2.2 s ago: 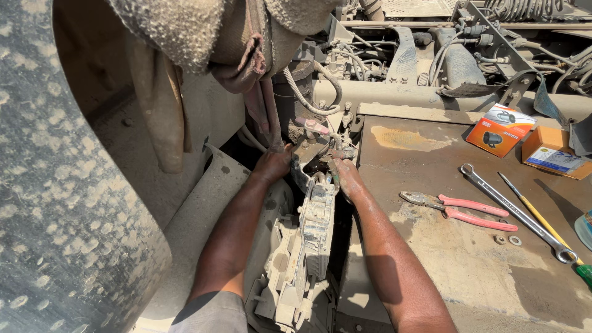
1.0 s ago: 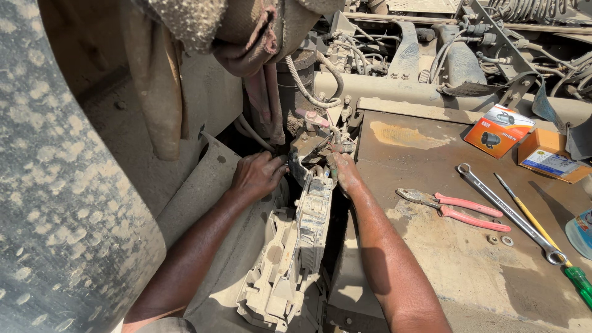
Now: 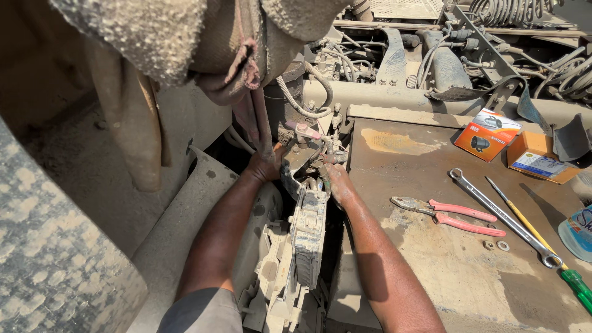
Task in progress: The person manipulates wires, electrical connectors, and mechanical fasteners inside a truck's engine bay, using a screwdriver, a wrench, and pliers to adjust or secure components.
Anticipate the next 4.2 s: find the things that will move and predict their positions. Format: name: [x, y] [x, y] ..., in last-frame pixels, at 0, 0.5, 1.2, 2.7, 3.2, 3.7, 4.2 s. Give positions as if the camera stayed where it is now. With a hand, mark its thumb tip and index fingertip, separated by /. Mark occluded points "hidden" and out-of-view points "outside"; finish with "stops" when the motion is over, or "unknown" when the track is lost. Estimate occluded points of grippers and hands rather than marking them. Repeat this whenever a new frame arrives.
small steel wrench: [287, 148] [287, 148] [267, 172] [278, 170] [283, 161] [287, 153] [291, 145]
left hand: [291, 165]/[290, 152] [279, 155]/[282, 154] [274, 179]/[260, 174] [282, 175]/[281, 168] [282, 174]/[283, 165] [284, 177]/[284, 169] [292, 166]/[292, 157]

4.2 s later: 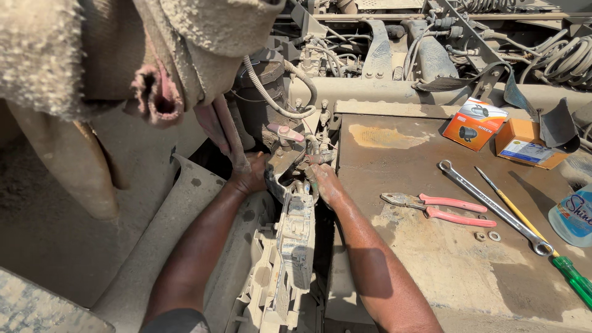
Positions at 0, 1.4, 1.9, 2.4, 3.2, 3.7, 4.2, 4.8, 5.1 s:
small steel wrench: [273, 152] [254, 179] [258, 177] [263, 167] [271, 153] [261, 164] [250, 177] [256, 172] [259, 170]
left hand: [276, 173]/[275, 164] [260, 182]/[248, 181] [260, 188]/[256, 184] [264, 186]/[262, 177] [271, 158]/[276, 146] [273, 173]/[275, 165] [256, 181]/[247, 176] [260, 184]/[257, 176] [262, 183]/[263, 171]

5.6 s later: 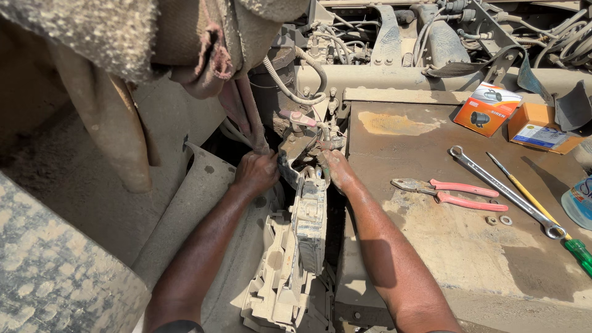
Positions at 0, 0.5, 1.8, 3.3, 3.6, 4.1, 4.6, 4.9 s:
left hand: [277, 169]/[278, 157] [277, 142]/[280, 135] [283, 154]/[282, 152] [279, 177]/[271, 177] [278, 172]/[270, 170] [275, 172]/[273, 156] [277, 148]/[279, 141] [282, 158]/[286, 144]

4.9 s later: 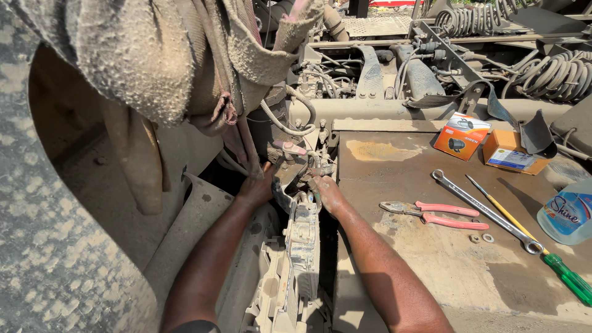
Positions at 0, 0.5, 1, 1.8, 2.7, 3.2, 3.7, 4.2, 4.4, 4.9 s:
small steel wrench: [276, 166] hidden hidden [268, 191] hidden hidden hidden hidden hidden hidden
left hand: [276, 182]/[280, 168] [277, 184]/[272, 172] [270, 185]/[270, 177] [272, 201]/[268, 191] [267, 195]/[270, 186] [269, 193]/[270, 188] [270, 196]/[271, 184] [271, 193]/[272, 187] [272, 191]/[272, 184] [266, 187]/[268, 182]

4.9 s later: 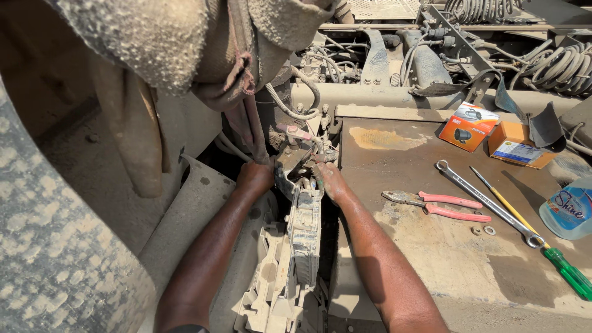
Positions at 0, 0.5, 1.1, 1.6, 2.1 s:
small steel wrench: hidden [280, 148] [273, 166] [266, 183] [259, 181]
left hand: [269, 170]/[271, 165] [272, 161]/[274, 152] [285, 169]/[281, 162] [272, 188]/[261, 191] [263, 186]/[259, 180]

